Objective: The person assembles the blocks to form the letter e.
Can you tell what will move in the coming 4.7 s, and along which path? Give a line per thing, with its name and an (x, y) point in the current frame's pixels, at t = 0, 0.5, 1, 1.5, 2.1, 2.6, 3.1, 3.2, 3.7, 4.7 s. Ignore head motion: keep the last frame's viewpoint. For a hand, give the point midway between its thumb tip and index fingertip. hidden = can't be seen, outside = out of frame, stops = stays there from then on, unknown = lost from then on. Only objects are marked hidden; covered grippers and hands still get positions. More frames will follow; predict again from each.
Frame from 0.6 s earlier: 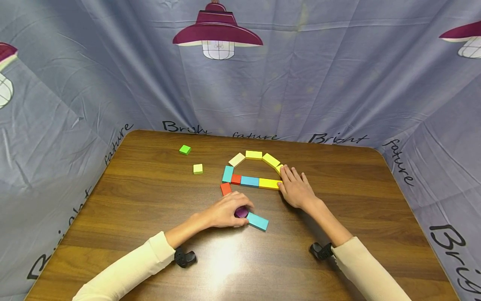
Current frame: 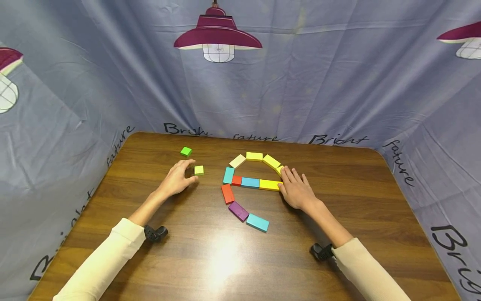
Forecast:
pale yellow-green square block: (199, 170) (199, 170) (224, 176) (260, 204) (274, 223) (275, 228) stops
left hand: (200, 170) (201, 171) (226, 178) (262, 207) (276, 225) (276, 230) (275, 232) (276, 232) (277, 230) (193, 150)

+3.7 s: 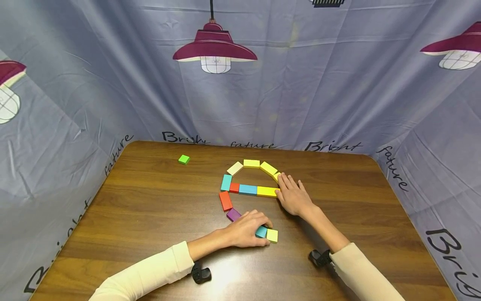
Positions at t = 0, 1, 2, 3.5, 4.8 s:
bright green square block: (184, 160) (184, 160) (184, 160) (260, 200) (285, 233)
left hand: (274, 236) (191, 157) (186, 161) (262, 202) (287, 235)

